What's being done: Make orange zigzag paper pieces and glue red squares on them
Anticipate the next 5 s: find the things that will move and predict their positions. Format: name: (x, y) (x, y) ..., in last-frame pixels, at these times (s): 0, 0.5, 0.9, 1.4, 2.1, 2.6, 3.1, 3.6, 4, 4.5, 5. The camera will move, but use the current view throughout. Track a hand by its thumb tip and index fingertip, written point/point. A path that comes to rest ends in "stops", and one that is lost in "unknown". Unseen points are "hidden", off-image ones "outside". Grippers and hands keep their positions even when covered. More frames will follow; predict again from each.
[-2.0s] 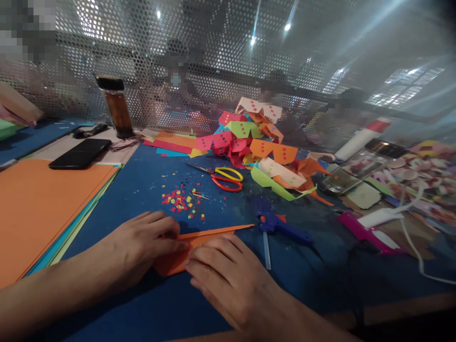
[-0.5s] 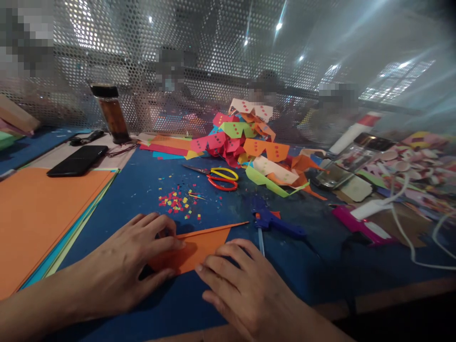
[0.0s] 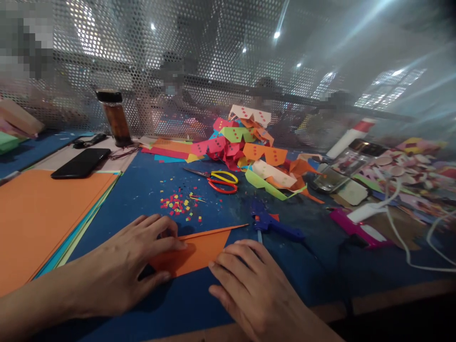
folded orange paper piece: (180, 256) (178, 257) (178, 256) (177, 257) (178, 256) (182, 254) (184, 252) (173, 230) (174, 234) (174, 242) (173, 242)
left hand: (165, 267)/(190, 250) (162, 268)/(189, 251) (163, 269)/(187, 252) (160, 270)/(188, 252) (151, 262)/(186, 255) (154, 262)/(172, 268) (171, 240)/(185, 237) (171, 217)/(165, 231) (177, 219)/(169, 231) (182, 237)/(172, 238) (181, 237)/(170, 238)
right hand: (211, 285)/(208, 269) (179, 311)/(174, 274) (218, 283)/(212, 265) (176, 310)/(172, 276) (167, 324)/(166, 281) (204, 235)/(204, 237) (196, 235)/(200, 235) (203, 219)/(211, 219) (193, 222)/(200, 228) (191, 227)/(194, 230) (192, 225)/(195, 231)

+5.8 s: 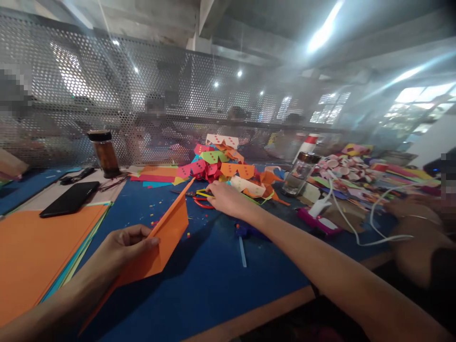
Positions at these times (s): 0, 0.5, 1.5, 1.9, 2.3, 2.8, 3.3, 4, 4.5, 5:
folded orange paper piece: (157, 248) (152, 241) (142, 223) (146, 228) (149, 231) (150, 233) stops
scissors with red and yellow handles: (199, 198) (198, 197) (214, 231) (204, 243) (200, 248) (200, 251) stops
left hand: (165, 242)/(154, 245) (161, 231)/(151, 238) (148, 217)/(139, 221) (154, 219)/(145, 225) (156, 221)/(147, 228) (156, 222)/(149, 230) stops
right hand: (203, 199)/(204, 193) (204, 199)/(204, 192) (211, 248)/(226, 253) (207, 262)/(224, 263) (204, 268)/(220, 266) (206, 267)/(222, 267) (209, 269)/(220, 270) (208, 267)/(223, 268) (209, 265)/(223, 269) (210, 264)/(224, 269)

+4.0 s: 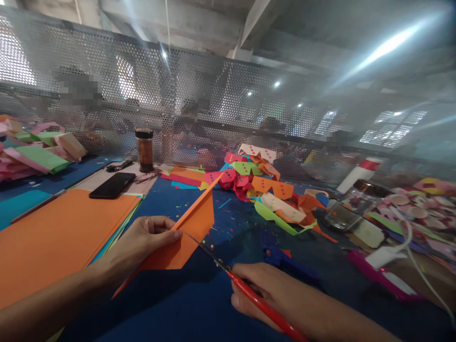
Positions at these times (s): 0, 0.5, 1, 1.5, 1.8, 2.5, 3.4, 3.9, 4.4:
folded orange paper piece: (180, 241) (179, 242) (179, 242) (179, 242) (179, 242) (179, 242) (180, 238) (197, 235) (195, 254)
scissors with red and yellow handles: (234, 278) (233, 278) (232, 277) (231, 276) (230, 275) (231, 274) (223, 209) (220, 206) (220, 206)
left hand: (187, 233)/(176, 239) (187, 232)/(176, 237) (188, 232)/(176, 239) (188, 232)/(175, 239) (187, 232)/(174, 241) (187, 233)/(173, 242) (186, 236)/(174, 239) (201, 233)/(190, 236) (193, 240)/(184, 250)
right hand: (235, 297)/(254, 305) (235, 294)/(254, 306) (236, 293)/(254, 306) (238, 293)/(253, 303) (243, 295)/(254, 301) (241, 293)/(250, 299) (226, 211)/(226, 205) (222, 213)/(220, 212) (227, 234)/(232, 230)

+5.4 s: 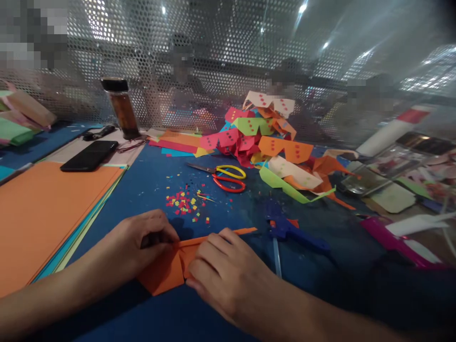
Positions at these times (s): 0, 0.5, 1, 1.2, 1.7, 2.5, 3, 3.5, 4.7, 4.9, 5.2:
left hand: (166, 242)/(175, 247) (168, 247)/(176, 259) (172, 249)/(175, 263) (176, 248)/(178, 259) (177, 248)/(178, 259) (175, 245)/(178, 254) (175, 246)/(178, 254) (174, 247)/(177, 254) (178, 243)/(178, 250) (173, 246)/(178, 251) (174, 246)/(177, 251)
right hand: (194, 273)/(197, 277) (191, 272)/(191, 276) (195, 263)/(195, 270) (197, 264)/(196, 271) (194, 261)/(198, 267) (198, 262)/(199, 268) (198, 263)/(199, 268) (197, 262)/(199, 267) (194, 271)/(190, 271) (197, 279)/(193, 277) (199, 285)/(197, 285)

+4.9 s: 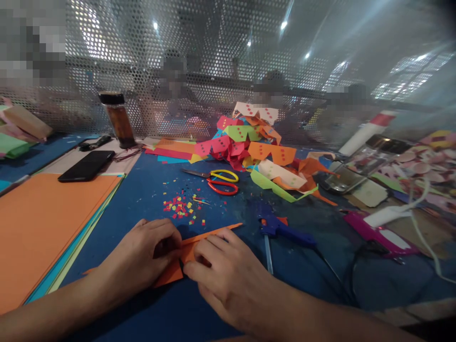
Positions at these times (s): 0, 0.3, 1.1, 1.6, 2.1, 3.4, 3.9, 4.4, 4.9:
folded orange paper piece: (180, 257) (181, 257) (181, 255) (179, 256) (180, 256) (177, 260) (180, 256) (181, 257) (183, 243)
left hand: (172, 248)/(176, 253) (173, 248)/(175, 253) (171, 246)/(176, 253) (175, 243)/(177, 251) (173, 246)/(177, 251) (170, 247)/(178, 250) (162, 251)/(175, 252) (165, 249)/(176, 254) (167, 229)/(176, 224)
right hand: (195, 277)/(191, 276) (197, 282)/(196, 282) (202, 275)/(196, 279) (194, 271)/(186, 267) (195, 269)/(191, 273) (193, 268)/(182, 261) (201, 272)/(195, 274) (202, 242)/(194, 238) (207, 236)/(208, 237)

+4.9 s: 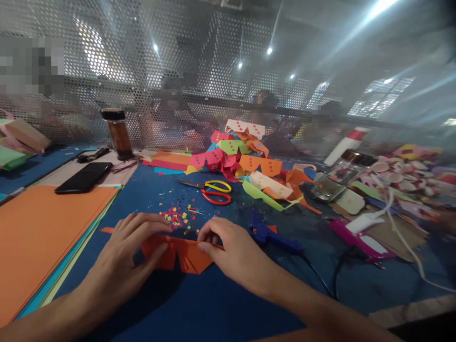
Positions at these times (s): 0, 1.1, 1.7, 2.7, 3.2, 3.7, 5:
folded orange paper piece: (177, 252) (189, 253) (190, 256) (189, 265) (187, 264) stops
left hand: (163, 237)/(171, 233) (182, 245)/(178, 241) (168, 257)/(180, 255) (172, 265)/(179, 274) (171, 260)/(174, 271) (172, 257)/(171, 269) (171, 254)/(167, 265)
right hand: (201, 245)/(201, 245) (197, 239)/(198, 230) (198, 239)/(193, 240) (196, 254)/(190, 254) (192, 256)/(190, 257) stops

